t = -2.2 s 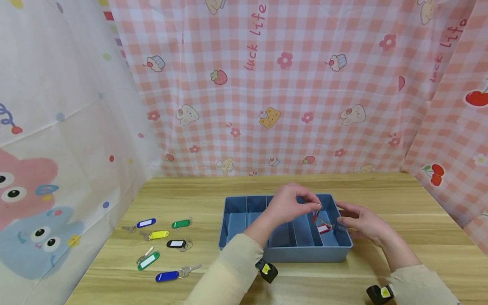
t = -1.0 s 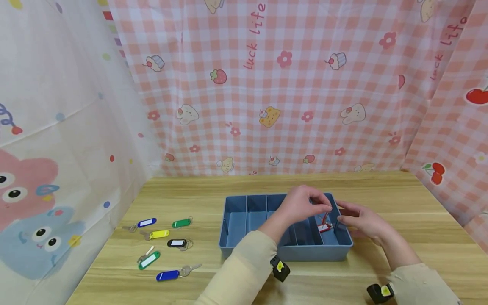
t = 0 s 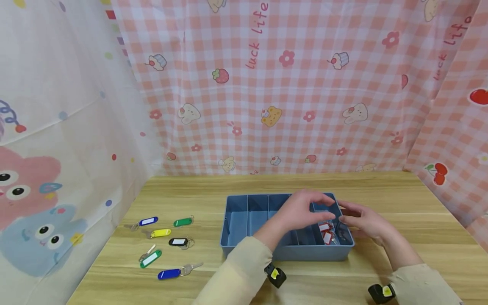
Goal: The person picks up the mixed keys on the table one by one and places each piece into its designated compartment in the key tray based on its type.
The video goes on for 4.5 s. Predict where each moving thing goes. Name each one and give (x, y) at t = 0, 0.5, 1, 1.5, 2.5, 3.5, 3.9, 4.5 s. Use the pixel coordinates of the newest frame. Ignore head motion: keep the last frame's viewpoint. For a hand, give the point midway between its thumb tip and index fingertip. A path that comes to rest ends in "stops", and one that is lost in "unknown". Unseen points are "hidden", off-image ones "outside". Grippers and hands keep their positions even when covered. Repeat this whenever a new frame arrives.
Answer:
left hand: (329, 207) (324, 209) (317, 206) (302, 203) (264, 193) (228, 196) (216, 204) (194, 216)

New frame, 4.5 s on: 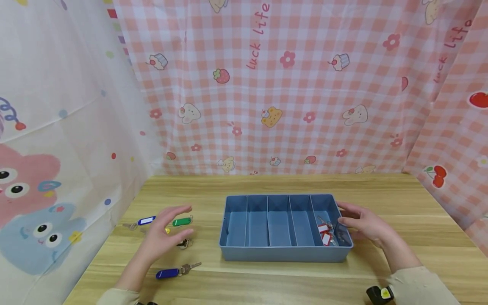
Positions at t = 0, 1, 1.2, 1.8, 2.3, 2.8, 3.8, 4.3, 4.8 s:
key with blue tag: (175, 272) (175, 272) (175, 272) (175, 272) (177, 270) (179, 269) (182, 258) (195, 255) (198, 244)
left hand: (193, 215) (188, 242) (189, 247) (187, 263) (188, 267) (187, 267) (190, 256) (195, 245) (200, 235)

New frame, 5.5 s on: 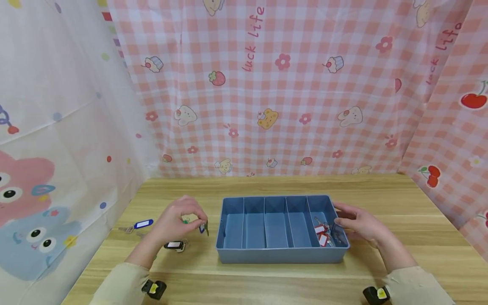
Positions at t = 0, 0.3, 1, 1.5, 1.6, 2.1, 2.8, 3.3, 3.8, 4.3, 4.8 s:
key with blue tag: (204, 229) (211, 221) (234, 210) (252, 206) (257, 205) (273, 206) (288, 210) (293, 208) (293, 206) (296, 207) (300, 226)
left hand: (207, 218) (214, 210) (236, 200) (254, 197) (258, 196) (275, 196) (291, 198) (295, 196) stops

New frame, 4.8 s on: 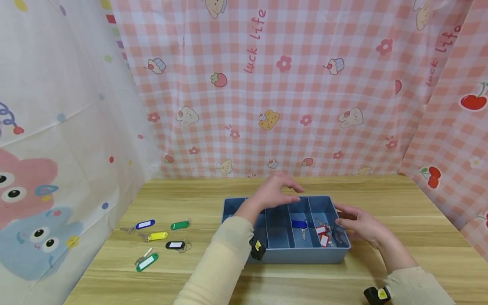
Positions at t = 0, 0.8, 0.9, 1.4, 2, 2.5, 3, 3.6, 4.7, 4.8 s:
left hand: (298, 194) (293, 192) (292, 192) (281, 191) (261, 187) (242, 187) (225, 189) (203, 190) (156, 196) (154, 198)

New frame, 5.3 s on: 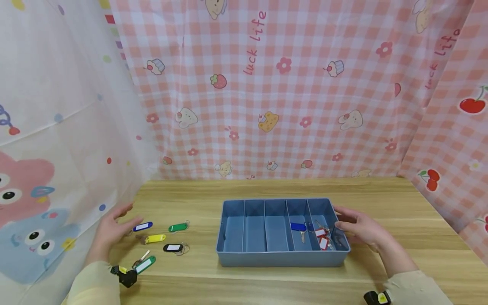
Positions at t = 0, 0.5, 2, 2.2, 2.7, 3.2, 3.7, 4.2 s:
key with blue tag: (140, 227) (140, 227) (140, 230) (140, 229) (140, 226) (141, 221) (150, 213) (161, 208)
left hand: (141, 208) (139, 216) (137, 228) (137, 226) (138, 219) (143, 209) (151, 201) (160, 197)

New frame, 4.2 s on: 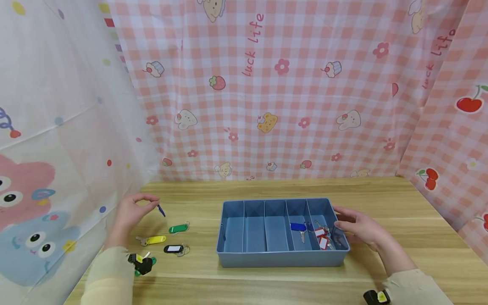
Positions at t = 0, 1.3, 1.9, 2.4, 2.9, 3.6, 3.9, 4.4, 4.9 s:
key with blue tag: (161, 209) (201, 192) (221, 192) (237, 195) (255, 200) (281, 208) (291, 214) (299, 219) (304, 226)
left hand: (160, 198) (200, 181) (220, 181) (237, 185) (254, 189) (280, 197) (290, 201) (300, 209) (305, 214)

